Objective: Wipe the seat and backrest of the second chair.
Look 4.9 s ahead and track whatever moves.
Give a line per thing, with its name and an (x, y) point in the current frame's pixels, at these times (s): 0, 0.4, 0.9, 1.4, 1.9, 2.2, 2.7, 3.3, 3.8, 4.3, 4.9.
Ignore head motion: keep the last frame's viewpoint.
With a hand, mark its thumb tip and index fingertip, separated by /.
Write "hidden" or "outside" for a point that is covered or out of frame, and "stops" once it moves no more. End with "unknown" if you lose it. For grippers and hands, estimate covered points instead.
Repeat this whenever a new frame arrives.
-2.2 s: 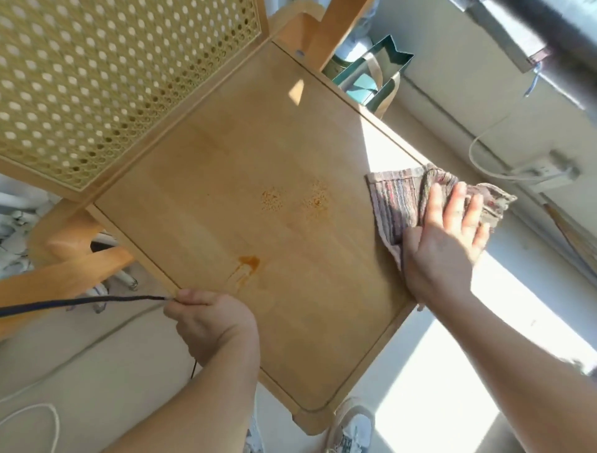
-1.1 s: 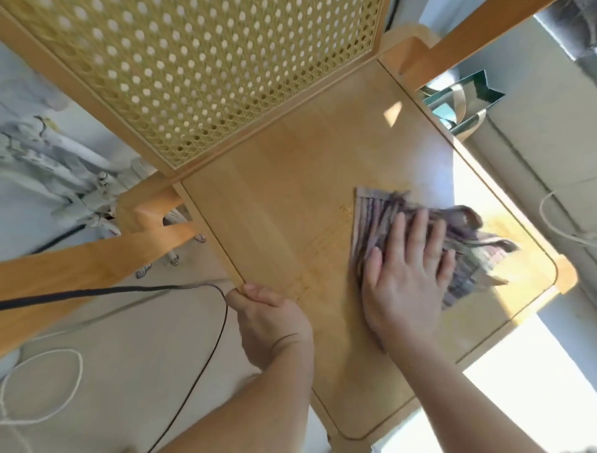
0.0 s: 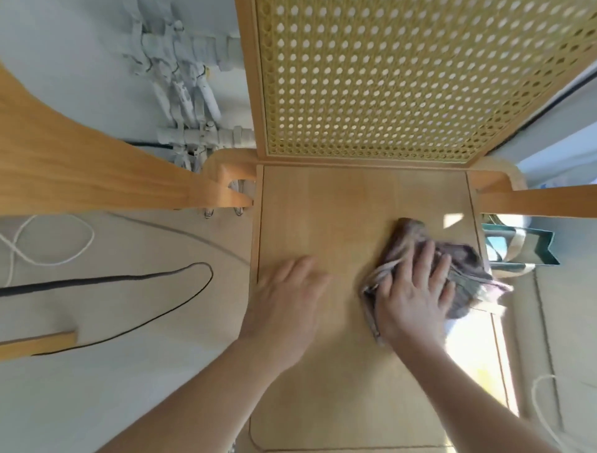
striped cleaning cloth: (427, 271) (362, 278) (305, 247) (302, 200) (406, 208) (367, 237) (372, 223) (356, 298) (348, 279) (325, 224) (321, 236)
left hand: (313, 294)/(330, 272) (310, 288)/(318, 255) (295, 288)/(305, 247) (287, 197)/(281, 179) (395, 224)/(406, 197) (326, 244)/(341, 233) (343, 198)/(342, 210) (311, 270)/(314, 279) (241, 253)/(255, 269) (237, 258)/(250, 271) (235, 260)/(245, 276)
right hand: (383, 276)/(404, 244) (366, 279)/(365, 242) (307, 262)/(302, 224) (288, 211)/(290, 169) (397, 223)/(408, 192) (410, 248)/(417, 217) (423, 216)/(421, 214) (442, 318)/(426, 315) (303, 308)/(288, 276) (268, 223)/(270, 188) (300, 244)/(299, 214)

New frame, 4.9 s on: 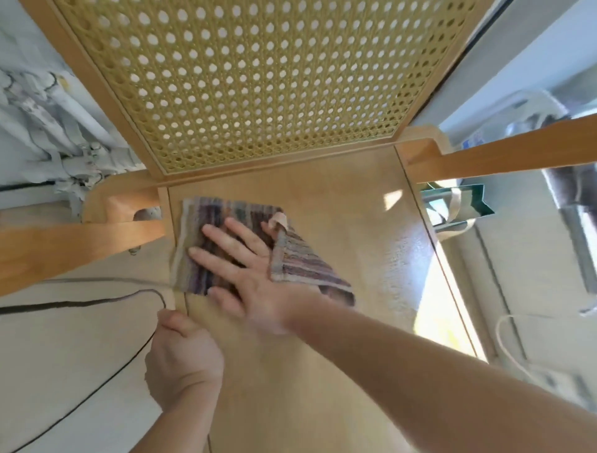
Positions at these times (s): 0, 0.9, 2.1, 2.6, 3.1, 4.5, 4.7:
striped cleaning cloth: (259, 252) (333, 331) (329, 412) (313, 431) (297, 449) (277, 203) (397, 208)
left hand: (158, 312)/(182, 322) (159, 311)/(183, 315) (158, 309)/(180, 310) unknown
right hand: (236, 269)/(228, 233) (265, 330)/(280, 284) (286, 393)/(307, 347) unknown

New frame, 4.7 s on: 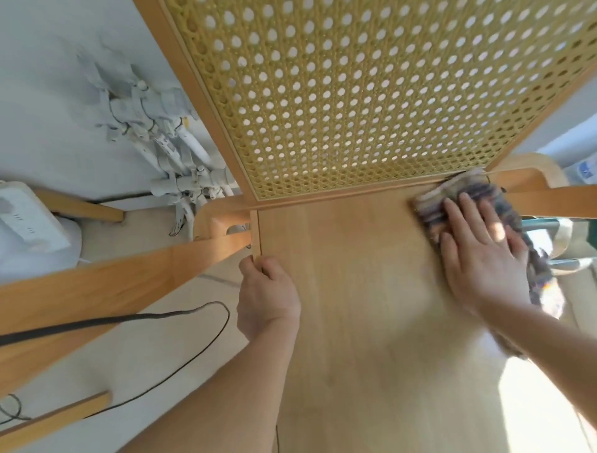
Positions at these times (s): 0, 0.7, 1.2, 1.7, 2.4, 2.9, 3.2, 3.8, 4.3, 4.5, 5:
striped cleaning cloth: (485, 248) (244, 232) outside hidden hidden outside hidden outside hidden outside outside
left hand: (254, 262)/(257, 264) (154, 396)/(230, 299) unknown
right hand: (437, 233)/(436, 203) (259, 279)/(244, 263) outside unknown

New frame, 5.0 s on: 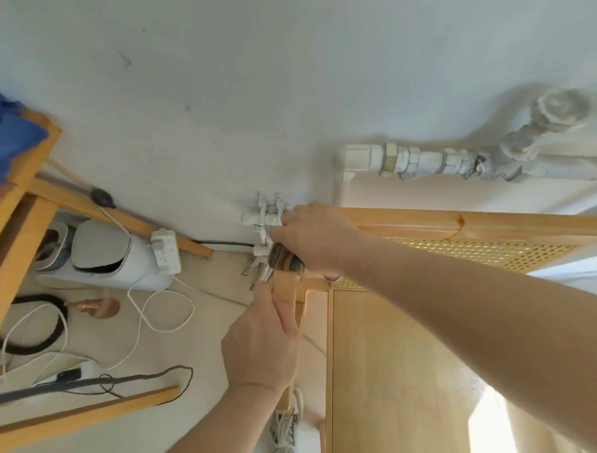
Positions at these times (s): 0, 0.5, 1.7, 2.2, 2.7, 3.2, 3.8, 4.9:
striped cleaning cloth: (289, 256) (314, 222) (338, 231) (360, 227) (488, 237) (491, 228) (515, 222) outside
left hand: (275, 295)/(276, 308) (295, 206)/(303, 221) (315, 210)/(306, 222) (310, 212)/(301, 226) (345, 226)/(339, 208) (456, 195)/(429, 225) (451, 194)/(419, 219) outside/(542, 216)
right hand: (297, 247)/(282, 235) (315, 226)/(320, 212) (327, 239)/(345, 211) (351, 239)/(375, 217) (480, 232)/(490, 218) (516, 200)/(521, 223) (552, 193)/(551, 223) outside

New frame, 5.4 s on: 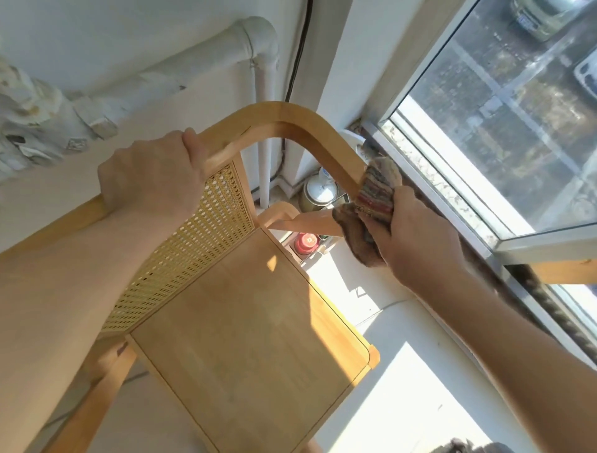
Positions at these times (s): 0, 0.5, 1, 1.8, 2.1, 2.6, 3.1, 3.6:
striped cleaning cloth: (371, 207) (310, 154) (359, 202) (294, 272) (307, 205) (327, 225) (305, 185) (353, 234)
left hand: (189, 125)/(173, 152) (190, 126)/(175, 148) (198, 137)/(187, 128) (309, 221)/(311, 227) (287, 181)/(291, 166) (329, 243)/(332, 230) (316, 187)/(328, 180) (341, 225)/(358, 207)
right hand: (362, 213)/(390, 200) (302, 143)/(332, 132) (366, 203)/(379, 164) (366, 159)/(363, 152) (343, 154)/(353, 187) (342, 153)/(359, 185) (340, 153)/(354, 181) (334, 154)/(341, 184)

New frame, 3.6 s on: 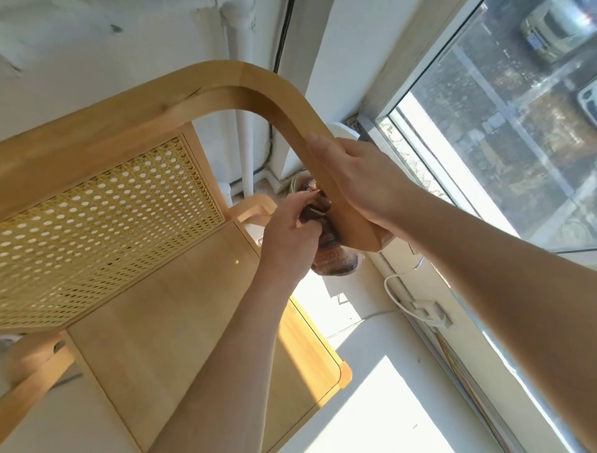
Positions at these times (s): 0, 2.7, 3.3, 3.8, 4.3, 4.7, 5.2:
striped cleaning cloth: (326, 238) (301, 222) (293, 234) (284, 210) (252, 207) (231, 275) (133, 152)
left hand: (314, 226)/(335, 205) (286, 211)/(293, 200) (283, 241)/(299, 205) (266, 213)/(275, 213) (246, 240)/(248, 228) (234, 264)/(238, 247) (83, 153)/(72, 127)
right hand: (307, 135)/(316, 175) (304, 228)/(302, 225) (282, 251)/(291, 231) (275, 239)/(280, 234) (262, 284)/(278, 256) (229, 243)/(218, 244) (134, 153)/(177, 127)

